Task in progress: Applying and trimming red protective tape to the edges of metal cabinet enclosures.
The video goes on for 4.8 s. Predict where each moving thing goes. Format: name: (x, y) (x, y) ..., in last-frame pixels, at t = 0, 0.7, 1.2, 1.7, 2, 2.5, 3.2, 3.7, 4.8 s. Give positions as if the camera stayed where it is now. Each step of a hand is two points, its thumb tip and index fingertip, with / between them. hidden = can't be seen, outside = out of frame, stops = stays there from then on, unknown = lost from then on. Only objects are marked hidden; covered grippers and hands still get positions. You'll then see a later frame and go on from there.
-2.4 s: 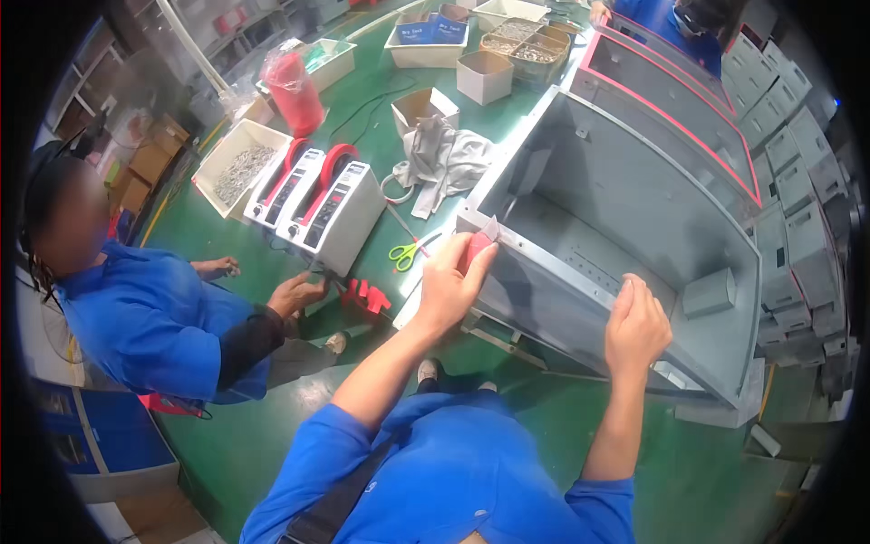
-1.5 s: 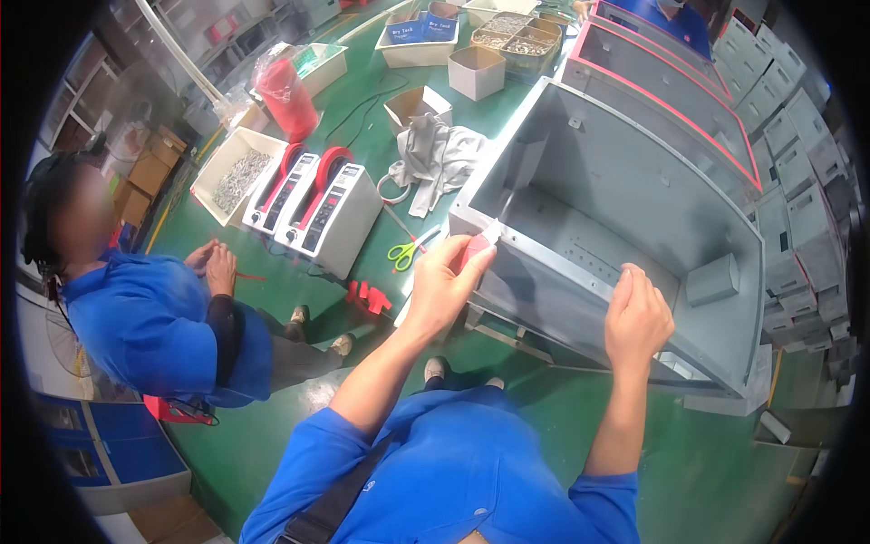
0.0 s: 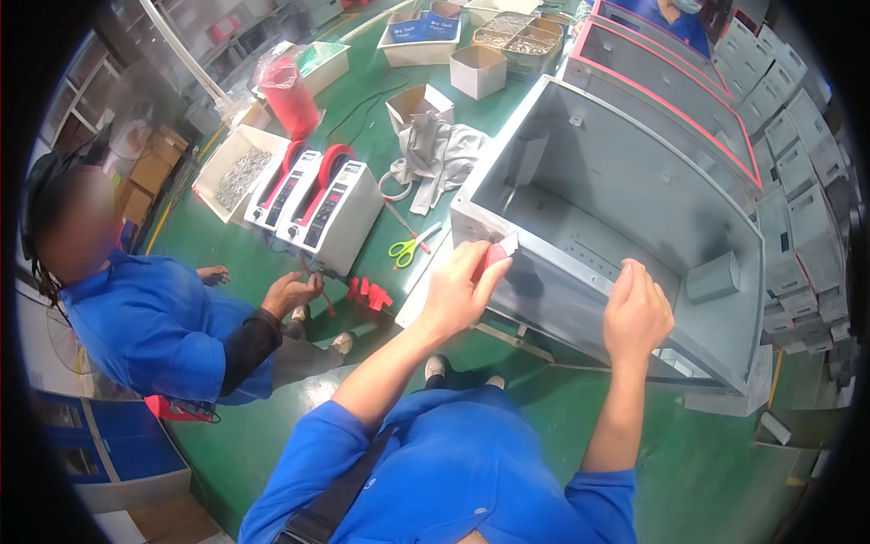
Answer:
gray metal cabinet enclosure: (612, 238) (616, 235) (618, 242) (624, 243) (620, 240) (617, 239) (611, 249) (635, 246) (607, 228)
red-handled scraper blade: (498, 253) (436, 245) (449, 284) (398, 205) stops
left hand: (496, 255)/(485, 245) (453, 248)/(438, 232) (455, 284)/(450, 264) (477, 258)/(475, 214) (460, 241)/(464, 202) (514, 333)/(540, 311) (352, 327)/(351, 321) (292, 258)/(272, 249) (389, 363)/(390, 351)
right hand: (627, 271)/(627, 263) (629, 270)/(628, 266) (635, 272)/(632, 266) (638, 279)/(633, 271) (639, 277)/(634, 270) (637, 282)/(634, 271) (472, 225)/(460, 196) (516, 321)/(511, 296) (568, 293)/(585, 256)

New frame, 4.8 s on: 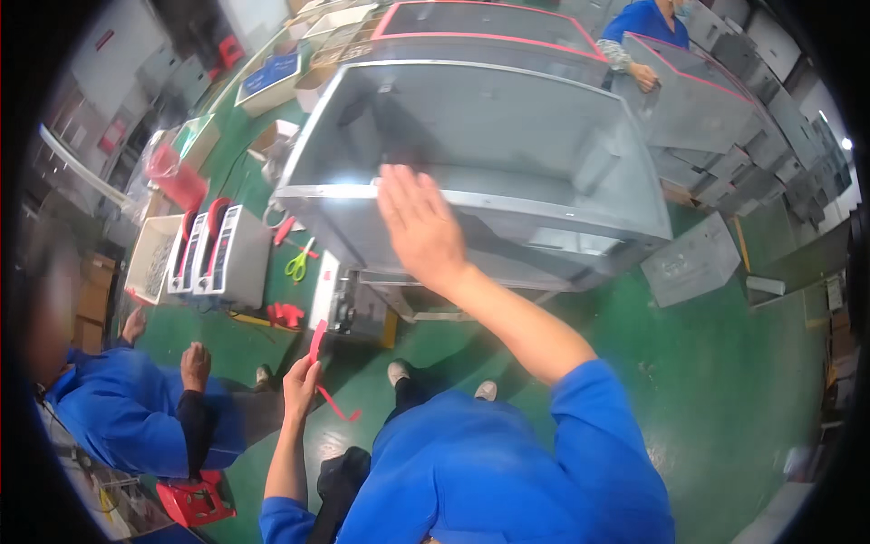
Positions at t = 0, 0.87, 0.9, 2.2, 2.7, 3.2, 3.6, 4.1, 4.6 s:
long red tape strip: (318, 370) (542, 349) (547, 344) (534, 199) (524, 214) (515, 220) stops
left hand: (318, 366)/(317, 355) (500, 370)/(499, 352) (490, 369)/(489, 350) (273, 194)/(273, 196) (259, 188)/(257, 188) stops
right hand: (405, 223)/(396, 183) (588, 343)/(593, 341) (608, 332)/(614, 329) (680, 218)/(678, 220) (671, 226)/(670, 230) (665, 236)/(662, 240) stops

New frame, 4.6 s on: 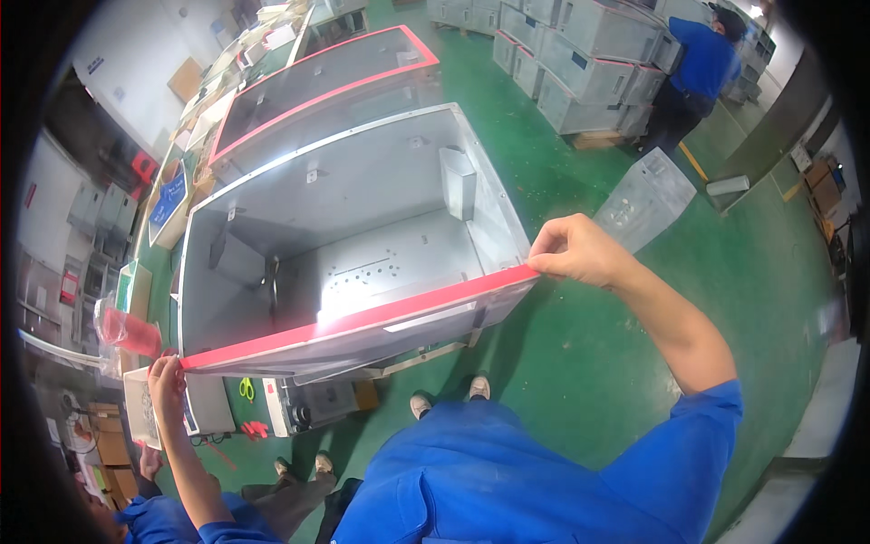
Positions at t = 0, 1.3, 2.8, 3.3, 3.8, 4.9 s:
long red tape strip: (362, 318) (347, 319) (318, 332) (312, 332) (310, 333) (286, 335)
left hand: (172, 358)/(172, 361) (173, 354)/(178, 357) (184, 360)/(182, 361) (187, 359)/(184, 361) stops
right hand: (534, 264)/(540, 264) (536, 253)/(539, 248) (516, 268)/(524, 238) (409, 327)/(390, 287) (408, 329)/(383, 291) (322, 357)/(282, 327)

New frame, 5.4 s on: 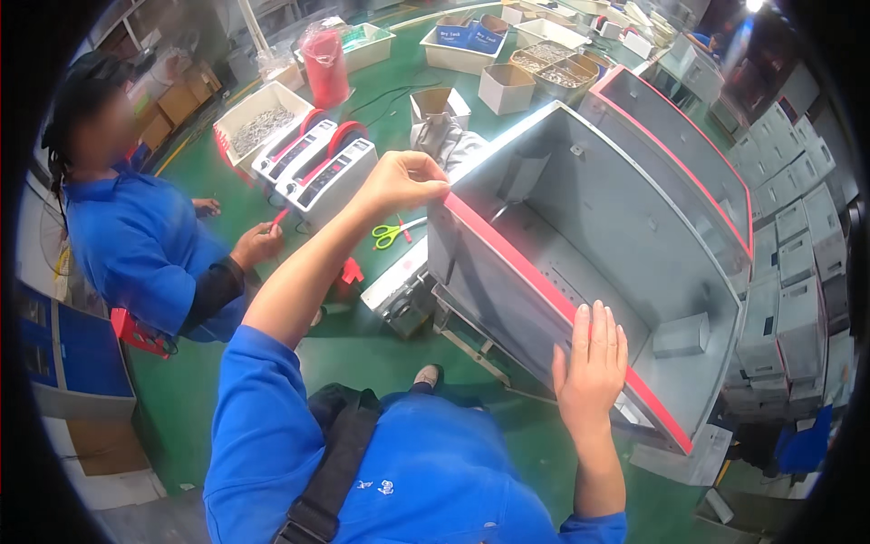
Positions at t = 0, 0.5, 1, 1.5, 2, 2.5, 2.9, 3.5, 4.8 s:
gray metal cabinet enclosure: (585, 272) (585, 272) (585, 272) (585, 272) (585, 272) (585, 272) (585, 272) (593, 268) (611, 300)
long red tape strip: (563, 305) (564, 304) (594, 335) (599, 341) (535, 268) (549, 281) (567, 308) (667, 392) (667, 392)
left hand: (443, 188)/(441, 187) (444, 189)/(442, 189) (443, 190)/(443, 189) (446, 193)/(443, 189) (449, 195)/(447, 188) (452, 194)/(459, 165) (419, 189)/(425, 173) (433, 183)/(440, 170) (461, 244)/(463, 201)
right hand: (564, 348)/(585, 309) (565, 347)/(585, 308) (521, 308)/(533, 258) (527, 304)/(533, 258) (528, 308)/(536, 259) (519, 307)/(535, 260) (441, 237)/(451, 192) (490, 292)/(502, 250) (734, 398)/(737, 381)

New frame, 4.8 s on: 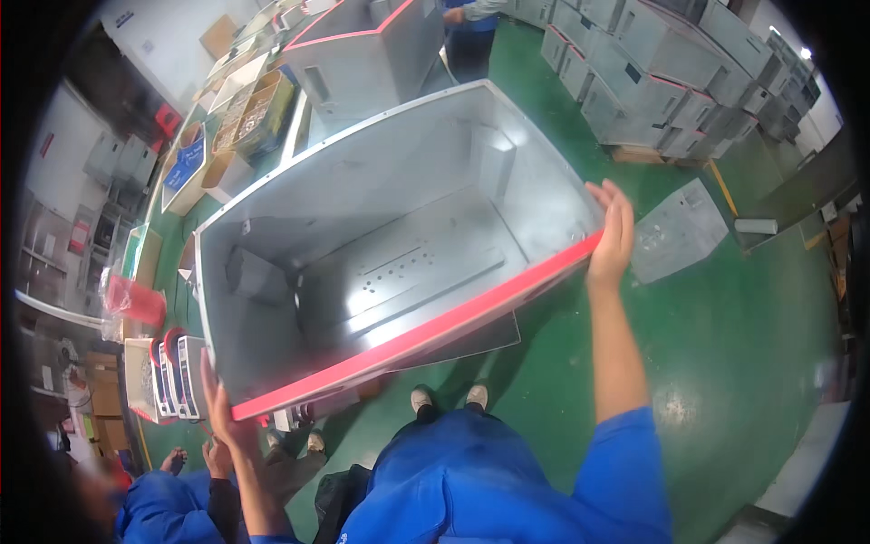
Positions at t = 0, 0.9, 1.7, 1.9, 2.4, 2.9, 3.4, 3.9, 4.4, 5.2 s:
gray metal cabinet enclosure: (401, 258) (370, 274) (379, 294) (406, 285) (407, 283) (385, 280) (387, 284) (383, 282) (385, 303) (385, 303)
green-handled scissors: (252, 371) (252, 371) (252, 371) (252, 371) (252, 371) hidden hidden hidden hidden (266, 348)
left hand: (220, 389)/(207, 354) (278, 372)/(275, 323) (323, 446)/(307, 414) (302, 446)/(299, 402) (284, 382)/(289, 361) (447, 458)/(476, 455) (454, 453)/(474, 450) (458, 456)/(474, 452) (203, 370)/(196, 363) (267, 363)/(258, 351)
right hand: (617, 206)/(605, 185) (357, 410)/(427, 375) (452, 424)/(468, 414) (476, 422)/(483, 415) (502, 408)/(504, 399) (503, 412)/(493, 396) (504, 409)/(491, 396) (500, 407)/(491, 394) (500, 447)/(503, 441) (473, 440)/(476, 436)

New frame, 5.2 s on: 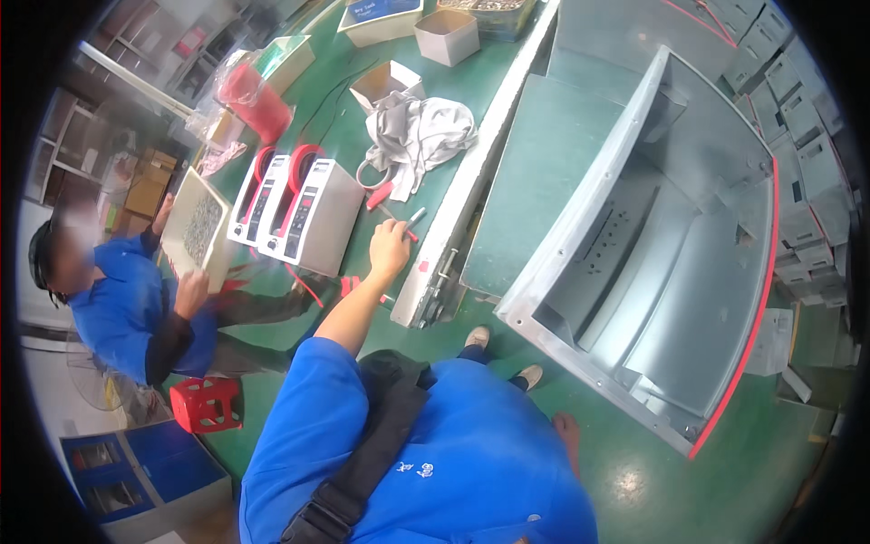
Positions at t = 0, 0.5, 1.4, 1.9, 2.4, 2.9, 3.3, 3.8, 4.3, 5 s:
green-handled scissors: (411, 224) (424, 275) (504, 366) (501, 367) (510, 366) (530, 379) (530, 383) (526, 384) (523, 392) (586, 438)
left hand: (406, 241)/(404, 223) (431, 255)/(429, 245) (473, 317)/(474, 291) (479, 332)/(475, 319) (438, 279)/(436, 278) (385, 293)/(384, 297) (425, 269)/(420, 266) (422, 264)/(417, 264) (403, 254)/(403, 248) (685, 438)/(699, 439)
right hand: (556, 417)/(557, 414) (526, 393)/(521, 380) (499, 378)/(477, 354) (491, 383)/(475, 355) (501, 384)/(488, 357) (518, 392)/(514, 373) (519, 398)/(516, 378) (520, 396)/(517, 378) (518, 400)/(520, 381) (591, 454)/(594, 440)

